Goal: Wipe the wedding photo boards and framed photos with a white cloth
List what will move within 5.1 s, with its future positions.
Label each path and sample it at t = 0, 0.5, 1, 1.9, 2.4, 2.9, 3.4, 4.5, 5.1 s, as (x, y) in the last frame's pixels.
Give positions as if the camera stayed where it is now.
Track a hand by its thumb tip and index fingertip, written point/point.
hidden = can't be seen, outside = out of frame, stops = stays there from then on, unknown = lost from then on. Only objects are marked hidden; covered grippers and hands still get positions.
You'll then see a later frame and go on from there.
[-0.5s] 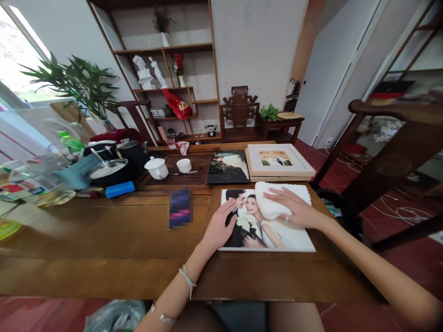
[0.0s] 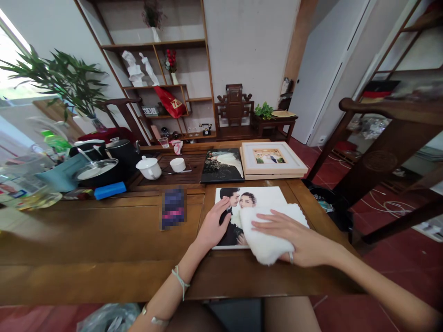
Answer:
white cloth: (274, 231) (273, 202) (268, 209) (271, 207) (259, 244) (271, 194) (266, 232) (283, 228) (274, 204)
right hand: (276, 254)/(251, 229) (268, 219)/(254, 200) (265, 227)/(249, 207) (261, 225)/(249, 202) (238, 278)/(228, 235) (264, 209)/(250, 190) (277, 255)/(241, 232) (302, 249)/(259, 228) (268, 224)/(250, 200)

